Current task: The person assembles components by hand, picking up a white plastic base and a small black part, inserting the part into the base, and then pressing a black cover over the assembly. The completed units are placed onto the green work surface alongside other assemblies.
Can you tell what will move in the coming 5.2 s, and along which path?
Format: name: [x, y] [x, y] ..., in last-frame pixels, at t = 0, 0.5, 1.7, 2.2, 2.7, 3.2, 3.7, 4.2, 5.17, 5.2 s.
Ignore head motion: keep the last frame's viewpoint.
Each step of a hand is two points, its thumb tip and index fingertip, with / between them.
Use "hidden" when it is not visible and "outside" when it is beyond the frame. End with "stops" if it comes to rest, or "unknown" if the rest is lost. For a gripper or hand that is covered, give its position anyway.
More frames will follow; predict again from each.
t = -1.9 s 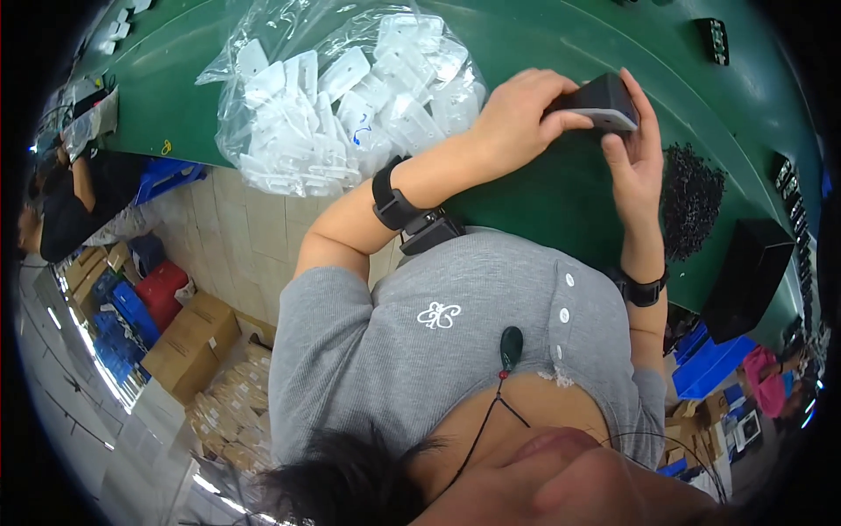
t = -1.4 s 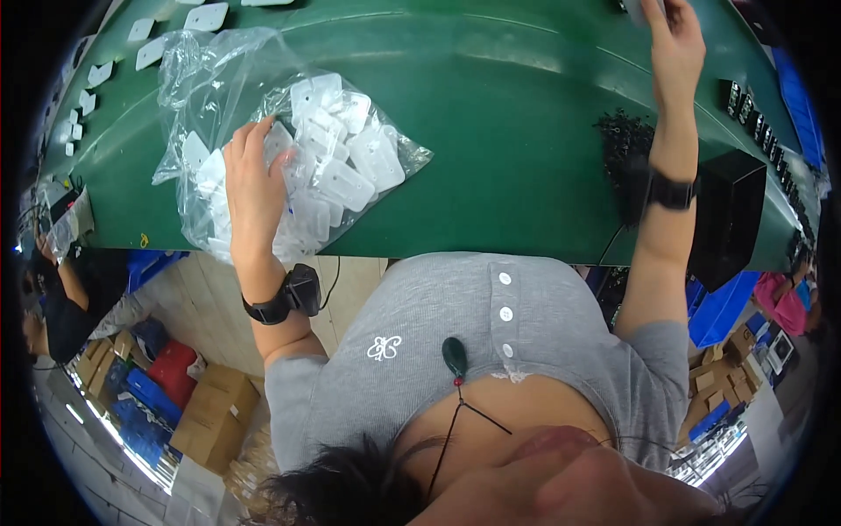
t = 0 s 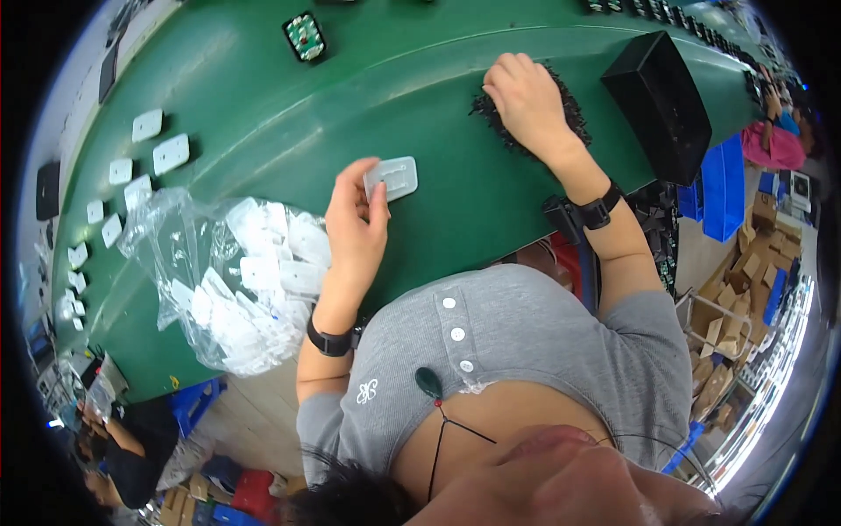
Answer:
white plastic plate: [392, 178] [410, 162] [551, 166] [537, 140] [507, 141] [430, 155] [413, 188] [363, 214] [373, 196] [375, 196]
small black pin: hidden hidden [494, 143] [482, 142] [472, 141] [426, 157] hidden hidden [390, 158] [392, 158]
black housing with circuit board: [304, 37] [304, 37] [304, 37] [304, 37] [304, 37] [304, 37] [304, 37] [337, 69] [389, 123] [390, 132]
left hand: [382, 185]/[376, 167] [390, 179]/[390, 163] [464, 149]/[461, 137] [462, 155]/[463, 155] [450, 156]/[451, 152] [426, 164]/[425, 162] [411, 179]/[413, 181] [366, 170]/[354, 168] [386, 182]/[371, 151] [384, 184]/[369, 153]
right hand: [488, 83]/[495, 81] [421, 131]/[436, 130] [507, 147]/[512, 140] [498, 156]/[501, 152] [486, 140]/[489, 138] [433, 157]/[440, 155] [425, 174]/[434, 156] [255, 74]/[258, 39] [423, 110]/[401, 83] [422, 117]/[398, 89]

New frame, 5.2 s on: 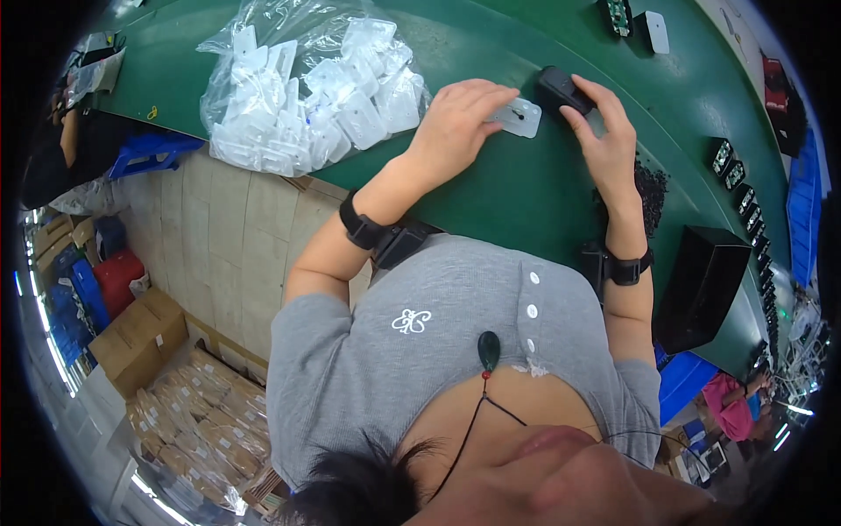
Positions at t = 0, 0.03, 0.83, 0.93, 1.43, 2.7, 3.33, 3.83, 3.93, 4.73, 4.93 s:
white plastic plate: [514, 116] [517, 118] [513, 85] [511, 86] hidden [640, 63] [633, 52] stops
black housing with circuit board: [564, 92] [561, 97] [516, 116] [514, 115] [504, 113] [628, 65] [619, 51] stops
white plastic plate: hidden hidden hidden hidden hidden hidden [365, 48] [545, 112] [542, 114] [545, 121] [534, 128]
left hand: [495, 126]/[514, 96] [493, 125]/[512, 95] [471, 123]/[500, 104] [471, 117]/[500, 100] [470, 115]/[500, 102] [358, 78]/[350, 53] [364, 65]/[349, 51] [541, 133]/[552, 121] [540, 131]/[548, 122] [530, 129]/[527, 126] [526, 134]/[518, 130]
right hand: [570, 113]/[579, 82] [566, 116]/[575, 83] [525, 139]/[521, 105] [528, 137]/[524, 102] [525, 135]/[519, 102] [647, 67]/[651, 55] [567, 105]/[571, 100] [554, 128]/[551, 131] [554, 130]/[551, 131] [540, 134]/[548, 141] [533, 141]/[539, 146]

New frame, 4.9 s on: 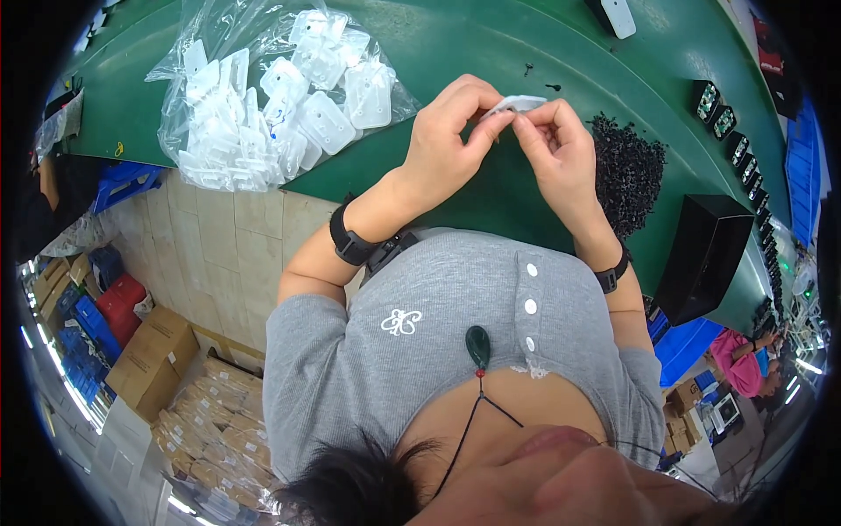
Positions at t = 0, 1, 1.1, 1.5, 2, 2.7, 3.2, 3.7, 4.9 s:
white plastic plate: [515, 105] [477, 85] [472, 92] [472, 95] [494, 109] [452, 105] [496, 87] [544, 72] outside
small black pin: [510, 100] [469, 81] [470, 87] [482, 95] [496, 106] hidden hidden hidden hidden
black housing with circuit board: hidden hidden hidden outside [533, 154] [480, 98] [489, 91] [532, 51] [624, 2]
left hand: [506, 113]/[497, 110] [454, 68]/[464, 68] [460, 67]/[470, 64] [483, 122]/[471, 73] [468, 119]/[491, 88] [429, 103]/[461, 73] [470, 123]/[472, 78] [409, 68]/[401, 50] [351, 87]/[344, 83]
right hand: [516, 119]/[523, 124] [520, 44]/[541, 28] outside outside [545, 173]/[548, 141] [518, 107]/[492, 82] [513, 100]/[488, 73] [551, 71]/[571, 25] [597, 131]/[616, 131]

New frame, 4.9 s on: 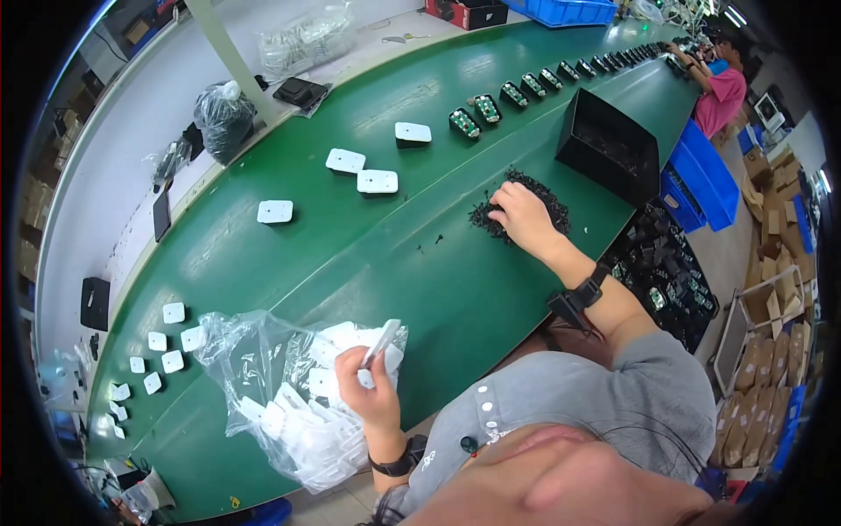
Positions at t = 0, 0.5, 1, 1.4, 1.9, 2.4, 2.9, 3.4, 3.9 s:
white plastic plate: [381, 343] [438, 349] [409, 345] [411, 345] [417, 329] [447, 234] [449, 235] [452, 243] [467, 241]
left hand: [367, 353]/[361, 354] [432, 355]/[426, 359] [409, 352]/[403, 360] [410, 353]/[409, 361] [416, 336]/[409, 336] [439, 245]/[439, 241] [452, 251]/[447, 242] [453, 256]/[449, 257] [461, 253]/[460, 251]
right hand: [492, 217]/[496, 203] [490, 199]/[494, 192] [456, 244]/[453, 237] [465, 244]/[468, 234] [470, 233]/[470, 226] [461, 227]/[461, 223] [459, 241]/[461, 235] [457, 256]/[460, 247] [470, 248]/[477, 233]

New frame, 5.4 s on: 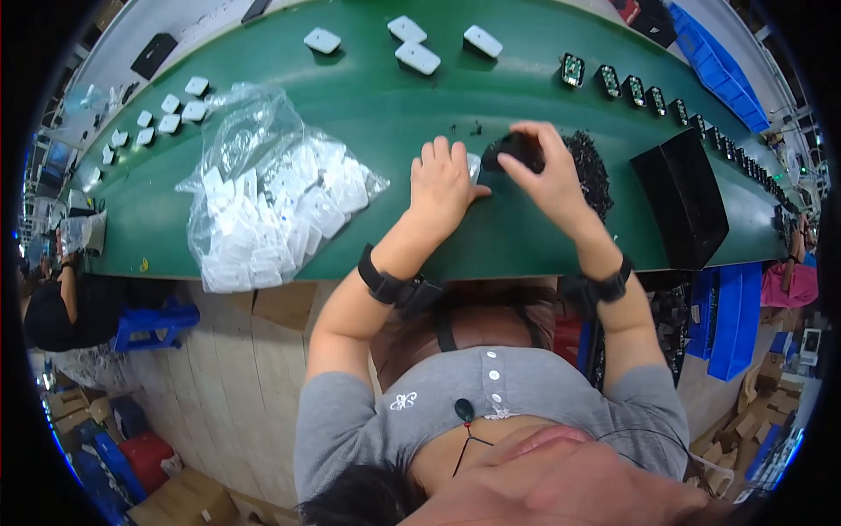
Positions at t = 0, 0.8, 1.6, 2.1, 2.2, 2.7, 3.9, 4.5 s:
white plastic plate: [470, 167] hidden hidden hidden hidden hidden [488, 81] [488, 58]
black housing with circuit board: [513, 154] [451, 202] [449, 200] [445, 206] [444, 207] [448, 203] [475, 73] [482, 68]
left hand: [479, 183]/[457, 156] [422, 213]/[441, 179] [431, 211]/[448, 182] [415, 205]/[447, 181] [413, 207]/[445, 184] [424, 211]/[445, 188] [326, 158]/[320, 147] [285, 194]/[272, 181]
right hand: [505, 155]/[516, 126] [471, 205]/[463, 180] [470, 209]/[457, 185] [468, 206]/[459, 186] [465, 210]/[457, 189] [464, 212]/[453, 191] [501, 74]/[502, 59] [498, 67]/[499, 53]

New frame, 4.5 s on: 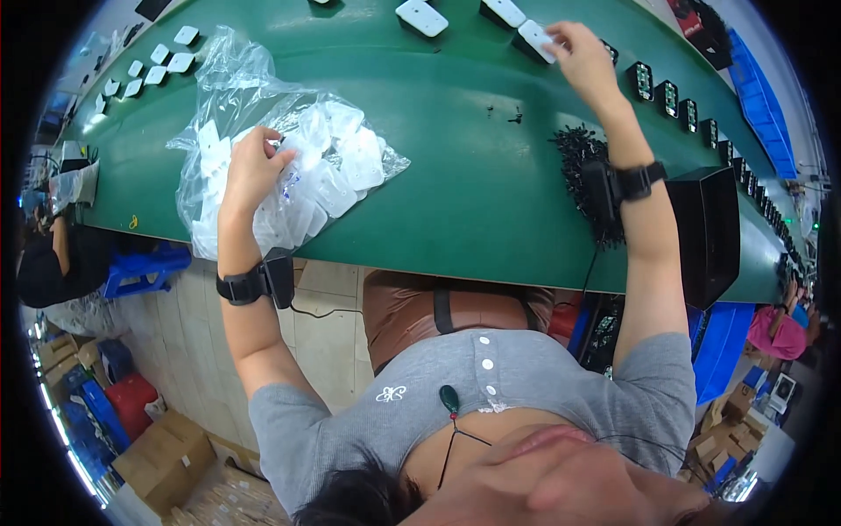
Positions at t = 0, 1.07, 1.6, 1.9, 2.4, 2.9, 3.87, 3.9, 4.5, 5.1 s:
white plastic plate: [537, 39] [515, 37] stops
black housing with circuit board: [528, 49] [510, 47] stops
white plastic plate: hidden [468, 104] [507, 131] [502, 141] [506, 122] [507, 125] [474, 163] [476, 166] [475, 146] [474, 157]
small black pin: hidden hidden hidden [502, 135] [504, 132] [493, 140] [472, 154] stops
black housing with circuit board: [608, 54] [608, 54] [608, 54] [608, 54] [608, 54] [608, 54] [575, 47] [578, 49] [519, 69] [519, 66]
left hand: [288, 155]/[275, 139] [461, 104]/[463, 96] [502, 144]/[508, 126] [496, 137]/[502, 129] [493, 135]/[492, 117] [494, 135]/[492, 136] [470, 129]/[468, 130] [473, 132]/[470, 132] [492, 172]/[470, 132] [470, 180]/[468, 146]
right hand: [544, 49]/[547, 35] [504, 112]/[504, 103] [520, 134]/[520, 128] [516, 138]/[515, 135] [516, 139]/[521, 139] [507, 141]/[519, 138] [567, 40]/[591, 18] [573, 40]/[594, 21] [556, 59]/[571, 40] [515, 71]/[524, 37]

